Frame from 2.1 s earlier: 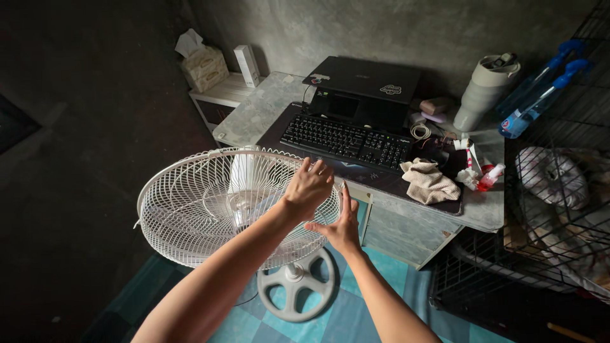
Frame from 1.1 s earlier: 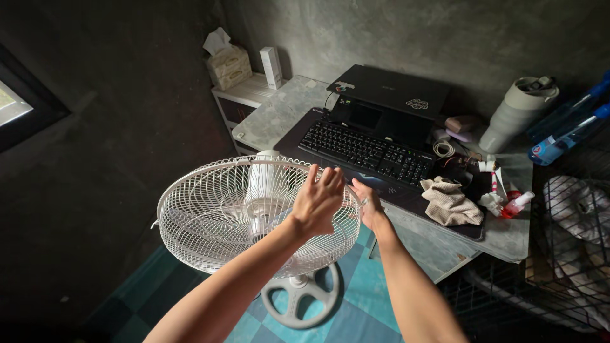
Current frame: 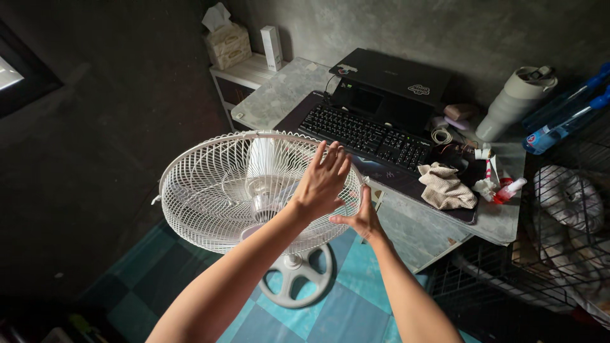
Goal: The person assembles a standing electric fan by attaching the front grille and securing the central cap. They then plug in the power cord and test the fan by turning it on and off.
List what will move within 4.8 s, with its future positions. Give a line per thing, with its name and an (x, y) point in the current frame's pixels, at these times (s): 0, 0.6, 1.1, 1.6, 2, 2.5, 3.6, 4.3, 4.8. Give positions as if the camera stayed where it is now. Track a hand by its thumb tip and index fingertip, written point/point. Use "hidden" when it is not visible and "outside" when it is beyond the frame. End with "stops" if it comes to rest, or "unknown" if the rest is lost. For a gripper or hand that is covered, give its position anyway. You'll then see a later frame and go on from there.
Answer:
white standing electric fan: (261, 197) (259, 196) (257, 195) (254, 194) (255, 194) (252, 193) (230, 215) (255, 204) (249, 205)
left hand: (343, 204)/(347, 151) (317, 212)/(349, 159) (320, 204)/(348, 163) (315, 213)/(365, 173) (319, 212)/(359, 173) (328, 207)/(353, 174) (185, 175)/(171, 154) (172, 199)/(184, 209) (215, 240)/(173, 205)
right hand: (332, 220)/(353, 181) (330, 217)/(356, 176) (332, 214)/(352, 178) (331, 213)/(352, 182) (331, 213)/(351, 184) (333, 212)/(350, 184) (265, 158)/(275, 139) (193, 224)/(176, 164) (197, 222)/(184, 171)

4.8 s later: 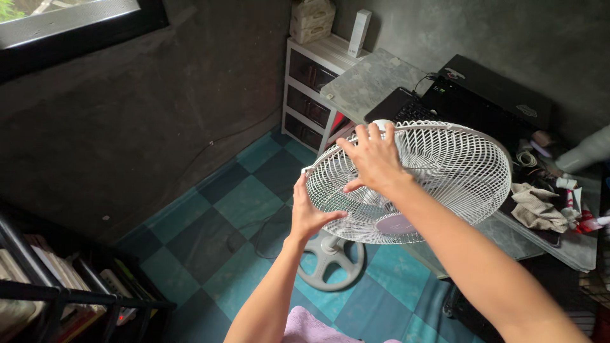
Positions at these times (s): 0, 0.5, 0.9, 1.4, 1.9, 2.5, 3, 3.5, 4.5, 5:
white standing electric fan: (402, 185) (400, 188) (399, 186) (399, 189) (398, 190) (400, 190) (392, 187) (394, 184) (334, 157) (347, 165)
left hand: (344, 214)/(304, 174) (344, 211)/(304, 174) (291, 174)/(303, 177) (292, 171)/(299, 178) (292, 173)/(305, 175) (299, 178)/(298, 178) (286, 178)/(303, 173) (290, 194)/(305, 182) (344, 231)/(361, 214) (346, 230)/(358, 204)
right hand: (346, 193)/(342, 141) (345, 193)/(348, 144) (338, 196)/(341, 145) (351, 203)/(329, 139) (349, 202)/(330, 153) (353, 201)/(334, 153) (331, 187)/(338, 149) (486, 187)/(504, 183) (398, 208)/(389, 206) (441, 198)/(406, 193)

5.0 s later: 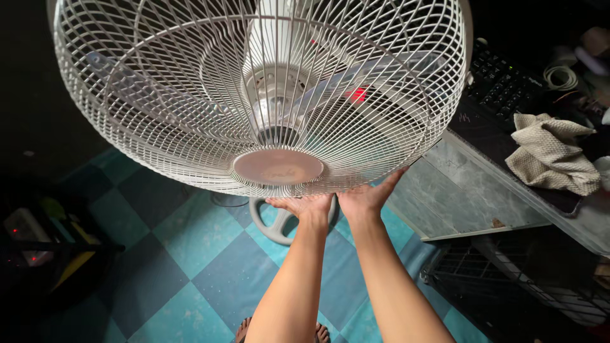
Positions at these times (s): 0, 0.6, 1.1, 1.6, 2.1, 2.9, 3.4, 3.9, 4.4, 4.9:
white standing electric fan: (272, 100) (281, 99) (283, 102) (280, 108) (277, 107) (275, 105) (338, 102) (348, 112) (342, 124) (340, 123)
left hand: (264, 200)/(295, 164) (280, 179)/(317, 149) (280, 182)/(316, 154) (284, 180)/(318, 151) (283, 179)/(314, 149) (256, 196)/(274, 170) (216, 171)/(232, 164) (209, 157)/(249, 160) (214, 152)/(235, 152) (207, 151)/(235, 148)
right hand: (408, 168)/(363, 154) (404, 155)/(382, 136) (420, 157)/(372, 156) (422, 159)/(373, 158) (428, 158)/(379, 160) (411, 161)/(370, 157) (371, 204)/(334, 196) (342, 207)/(299, 182) (321, 189)/(307, 156) (321, 183)/(308, 151)

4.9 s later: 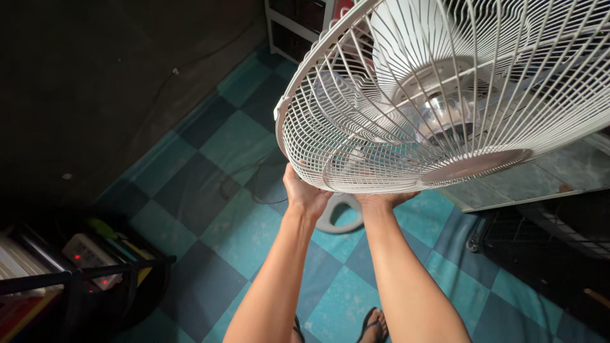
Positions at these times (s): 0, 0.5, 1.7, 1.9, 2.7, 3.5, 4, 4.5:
white standing electric fan: (440, 107) (438, 112) (443, 103) (448, 110) outside outside (519, 186) (503, 186)
gray fan power cord: hidden hidden hidden hidden hidden (403, 108) (356, 104) (347, 131)
left hand: (298, 159)/(324, 151) (293, 153)/(316, 148) (301, 165)/(333, 167) (306, 162)/(318, 153) (366, 127)/(359, 104) (411, 14)/(412, 40) (396, 60)/(392, 65) (407, 108)/(385, 114)
right hand: (423, 170)/(398, 139) (401, 167)/(369, 145) (389, 174)/(376, 153) (388, 178)/(368, 159) (573, 145)/(597, 123) (513, 81)/(477, 66) (480, 50)/(462, 23) (443, 54)/(440, 38)

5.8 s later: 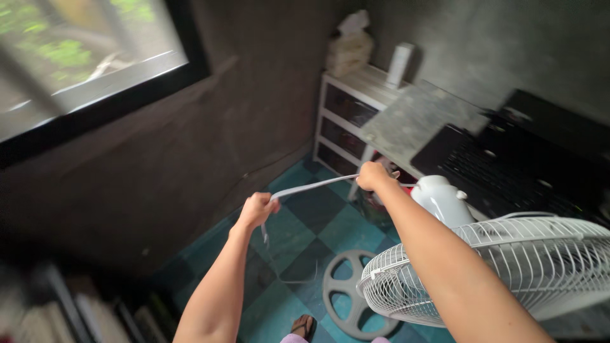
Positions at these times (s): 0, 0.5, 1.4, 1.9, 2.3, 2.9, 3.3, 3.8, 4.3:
gray fan power cord: (310, 187) (233, 170) (177, 160) (180, 178) (202, 155) (182, 181) (162, 187) (142, 186) (145, 212)
left hand: (278, 200)/(278, 206) (219, 205)/(220, 201) (140, 213)/(149, 227) (178, 172)/(184, 174) (155, 199)/(159, 219) (160, 192)/(165, 212) (126, 209)/(140, 218) (126, 220)/(133, 232) (143, 209)/(140, 214)
right hand: (351, 178)/(356, 176) (268, 145)/(267, 139) (221, 123)/(237, 125) (177, 180)/(167, 172) (256, 132)/(260, 137) (197, 175)/(194, 171) (185, 167)/(170, 152) (152, 163)/(147, 158) (151, 214)/(144, 210)

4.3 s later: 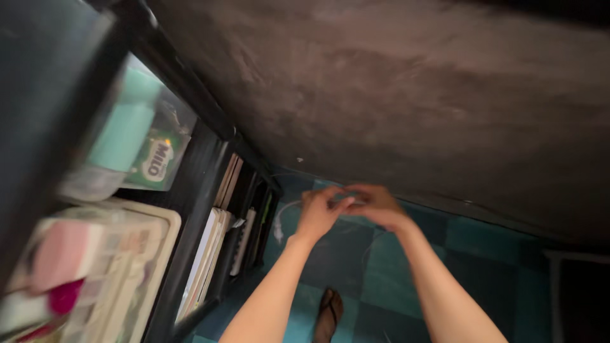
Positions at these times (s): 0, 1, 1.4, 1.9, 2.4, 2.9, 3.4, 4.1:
gray fan power cord: (343, 199) (290, 148) (283, 163) (266, 198) (271, 207) (268, 220) (295, 194) (295, 201)
left hand: (346, 198)/(337, 196) (275, 187)/(274, 192) (271, 185)/(267, 189) (286, 226)/(283, 223) (284, 251)/(263, 244) (276, 250)/(258, 241) (254, 251)/(255, 243) (293, 247)/(295, 243)
right hand: (346, 208)/(344, 190) (309, 150)/(304, 144) (292, 161)/(286, 160) (285, 201)/(289, 202) (273, 228)/(272, 228) (270, 237)/(265, 233) (251, 237)/(247, 233) (326, 251)/(323, 244)

